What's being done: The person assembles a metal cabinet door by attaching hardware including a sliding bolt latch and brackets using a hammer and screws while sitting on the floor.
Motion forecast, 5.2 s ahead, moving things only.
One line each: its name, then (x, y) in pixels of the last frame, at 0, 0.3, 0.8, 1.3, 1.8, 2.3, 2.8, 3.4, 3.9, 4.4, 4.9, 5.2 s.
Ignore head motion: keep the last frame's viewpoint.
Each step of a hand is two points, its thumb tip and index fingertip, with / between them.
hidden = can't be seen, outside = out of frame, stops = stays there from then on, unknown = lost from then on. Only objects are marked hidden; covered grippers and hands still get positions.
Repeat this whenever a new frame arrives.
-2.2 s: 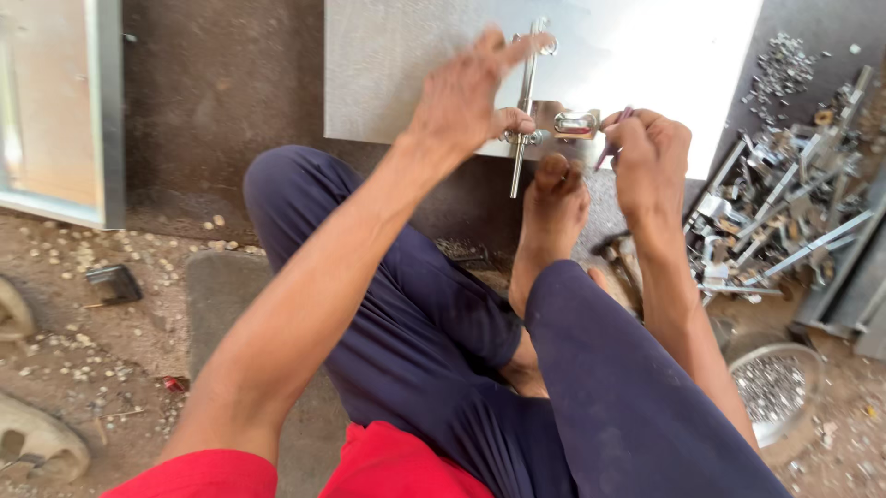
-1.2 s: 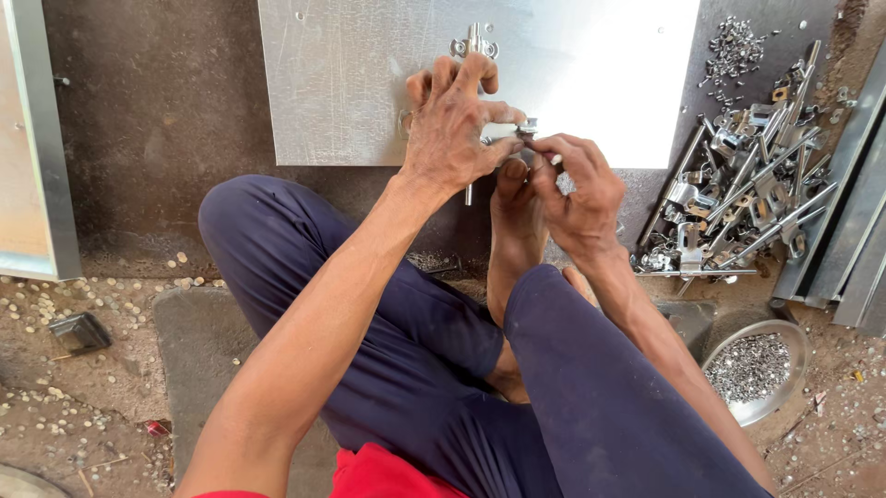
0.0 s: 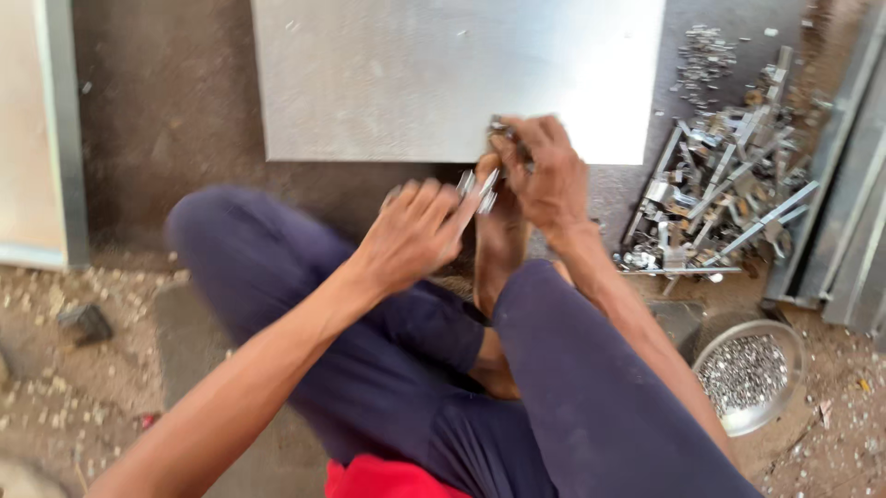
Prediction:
sheet metal door panel: (457, 58) (457, 58) (448, 61) (434, 64) (440, 93) (461, 97) stops
sliding bolt with hasp: (436, 205) (398, 212) stops
bolt guide bracket: (478, 191) (440, 211) (427, 183) (427, 183) hidden hidden hidden hidden hidden hidden hidden hidden
small latch keeper bracket: (498, 130) (555, 199) (558, 181) stops
dark red marking pen: (547, 174) (566, 186) (594, 142) hidden hidden hidden hidden hidden hidden hidden hidden hidden
wooden-handled hammer: (575, 267) (575, 267) (575, 267) (575, 267) (575, 267) (581, 271) (595, 245) (520, 206) (559, 208) (635, 237) (546, 220) (572, 219)
round-headed steel punch: hidden hidden hidden hidden hidden (413, 243) (449, 138) (447, 146) (450, 134) (454, 142) (453, 147) (463, 132)
left hand: (448, 226)/(470, 187) (427, 238)/(426, 205) (328, 106)/(345, 127) (358, 147)/(360, 154) (363, 172)/(373, 169) (403, 249)/(405, 240) (454, 155)/(447, 137) (451, 154)/(449, 137) (452, 149)/(447, 132) (453, 155)/(452, 144) (451, 154)/(452, 139) (464, 145)/(466, 128)
right hand: (504, 148)/(513, 129) (560, 203)/(565, 191) (658, 108)/(658, 130) (611, 131)/(615, 148) (603, 155)/(604, 165) (586, 296)/(611, 276) (594, 313)/(610, 277) (556, 271)/(565, 227) (565, 263)/(571, 237) (469, 191)/(475, 182) (499, 234)/(503, 206) (569, 276)/(589, 240)

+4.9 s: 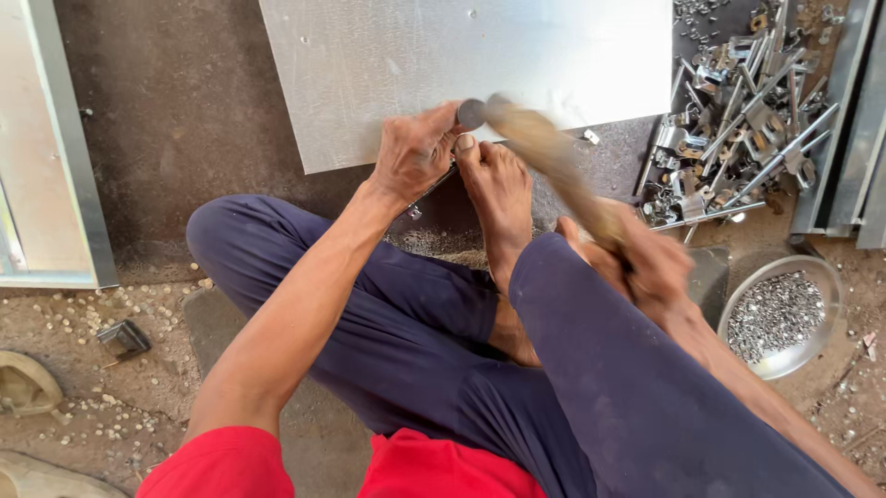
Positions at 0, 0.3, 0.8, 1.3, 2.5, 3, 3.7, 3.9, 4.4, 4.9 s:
wooden-handled hammer: (568, 180) (594, 175) (647, 196) (605, 174) (669, 145) (658, 216) (690, 172) (613, 159) (684, 167) (706, 75)
round-headed steel punch: (468, 118) (478, 101) (505, 109) (459, 78) (532, 70) (529, 71) (532, 92) (543, 93) (529, 79) (366, 30)
left hand: (467, 125)/(467, 110) (480, 115)/(480, 97) (498, 118)/(502, 96) (473, 100)/(475, 85) (531, 85)/(528, 68) (524, 87)/(526, 72) (544, 97)/(540, 85) (534, 105)/(536, 89) (531, 93)/(529, 83) (378, 72)/(380, 27)
right hand: (521, 200)/(523, 172) (597, 236)/(615, 196) (481, 168)/(478, 151) (607, 226)/(616, 189) (654, 232)/(650, 215) (606, 215)/(617, 182) (643, 259)/(647, 245) (618, 229)/(626, 208) (655, 245)/(656, 225) (678, 115)/(680, 138)

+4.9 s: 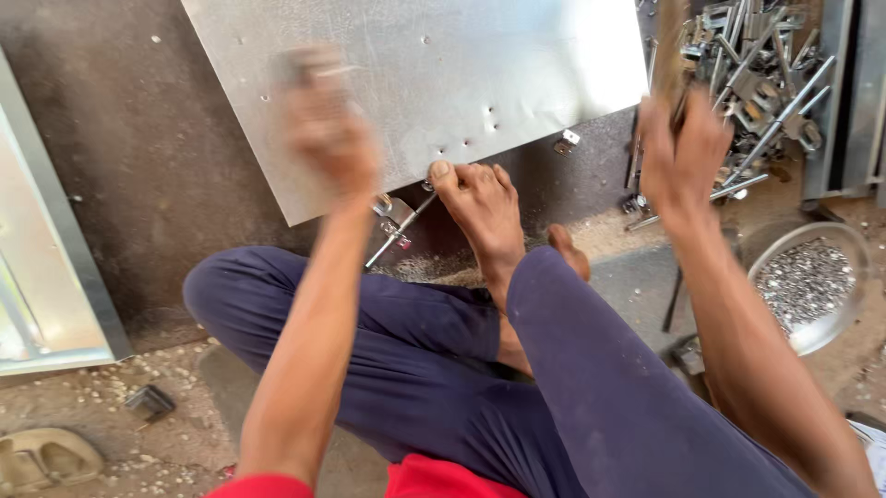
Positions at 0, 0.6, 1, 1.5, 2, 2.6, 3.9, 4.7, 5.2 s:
sliding bolt with hasp: (401, 223) (401, 223) (401, 223) (401, 223) (401, 223) (401, 223) (401, 223) (401, 223) (419, 234)
wooden-handled hammer: (670, 55) (531, 112) (482, 123) (501, 85) (600, 51) (617, 66) (544, 161) (563, 205) (563, 205)
round-headed steel punch: (307, 69) (211, 125) (357, 31) (401, 45) (401, 41) (447, 47) (356, 57) hidden hidden
left hand: (328, 108)/(321, 63) (250, 129)/(232, 105) (375, 46)/(375, 39) (409, 67)/(409, 50) (414, 67)/(416, 51) (449, 68)/(445, 53) (373, 58)/(378, 65) (403, 224)/(360, 193) (402, 255)/(394, 229)
right hand: (649, 99)/(656, 122) (550, 182)/(561, 184) (511, 188)/(519, 152) (531, 164)/(535, 180) (579, 173)/(568, 191) (618, 186)/(605, 177) (572, 218)/(573, 183) (701, 61)/(687, 62) (667, 4)/(674, 3)

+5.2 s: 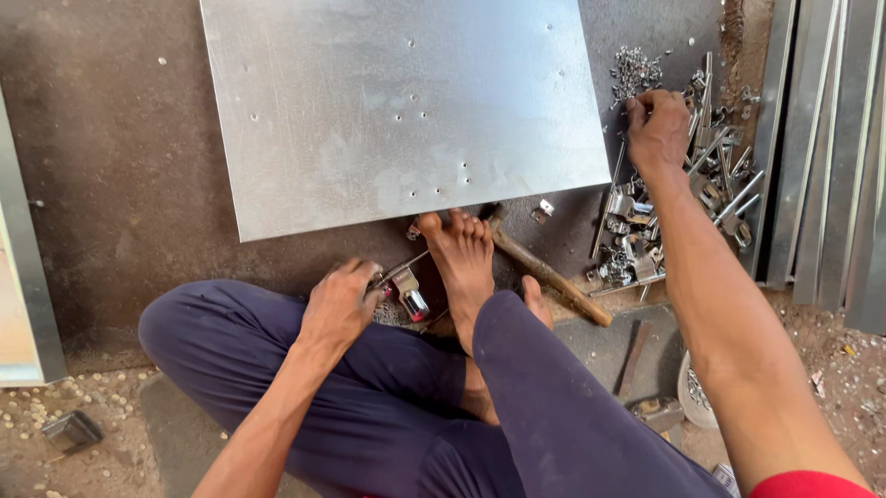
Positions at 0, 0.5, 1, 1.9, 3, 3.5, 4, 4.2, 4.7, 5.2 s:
sheet metal door panel: (404, 97) (404, 97) (404, 97) (404, 97) (404, 97) (404, 97) (372, 95) outside (373, 44) (298, 2)
sliding bolt with hasp: (400, 275) (400, 264) (319, 257) (305, 248) stops
bolt guide bracket: (378, 282) (379, 266) (285, 264) (417, 206) (452, 231) (440, 188) (433, 187) hidden hidden hidden
left hand: (381, 295)/(377, 268) (386, 279)/(377, 248) (285, 272)/(291, 242) (420, 223)/(424, 205) (446, 245)/(446, 228) (419, 184)/(423, 181) (317, 215)/(316, 204) (443, 201)/(451, 179) (431, 128)/(446, 139) (335, 74)/(351, 82)
right hand: (639, 100)/(645, 100) (630, 61)/(630, 58) (666, 70)/(667, 67) (441, 229)/(435, 220) (457, 220)/(451, 211) (458, 181)/(459, 175) (426, 222)/(418, 187) (509, 39)/(547, 36) (444, 115)/(437, 125) (406, 207)/(432, 114)

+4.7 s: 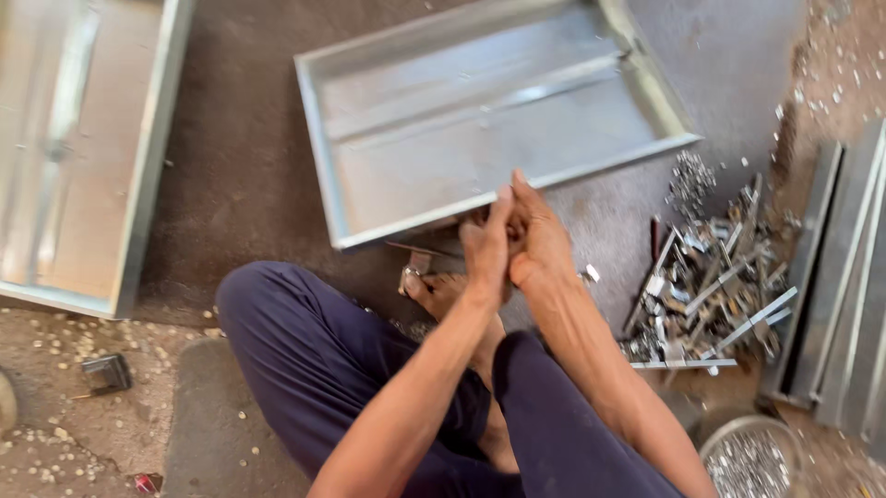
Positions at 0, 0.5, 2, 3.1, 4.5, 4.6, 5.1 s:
sheet metal door panel: (491, 113) (438, 72) (432, 147) (425, 135) (468, 137) (469, 138) (499, 148)
wooden-handled hammer: (568, 320) (568, 320) (565, 311) (477, 214) (551, 151) (560, 161) (533, 227)
left hand: (508, 187)/(514, 199) (438, 128)/(446, 136) (448, 232)/(456, 229) (445, 211)/(423, 187) (484, 215)/(474, 210) (473, 217)/(457, 199) (473, 214)/(455, 182)
right hand: (519, 179)/(510, 186) (464, 248)/(504, 176) (590, 356)/(610, 338) (529, 284)/(546, 296) (549, 212)/(570, 215) (555, 226)/(576, 234) (562, 290)/(569, 301)

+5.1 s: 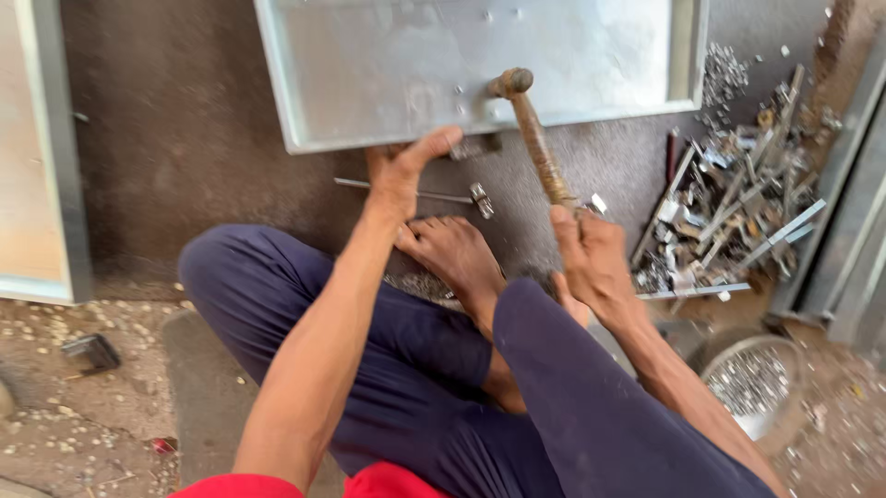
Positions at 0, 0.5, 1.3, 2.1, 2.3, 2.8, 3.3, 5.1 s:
sheet metal door panel: (485, 44) (483, 52) outside outside outside outside outside outside
small latch keeper bracket: (595, 205) (595, 205) (595, 205) (493, 76) (545, 150) (546, 148) (540, 164) outside
wooden-handled hammer: (540, 149) (746, 288) (620, 245) (613, 240) stops
left hand: (457, 135)/(431, 96) (448, 144)/(426, 111) (555, 204)/(556, 197) (490, 85)/(486, 51) (544, 156)/(541, 126) (535, 165)/(538, 155) (529, 173)/(535, 162) outside
right hand: (562, 215)/(569, 225) (615, 225)/(615, 245) (591, 265)/(596, 266) (689, 85)/(689, 79) (697, 85)/(696, 88) (558, 166)/(556, 158) (559, 169)/(556, 157) outside

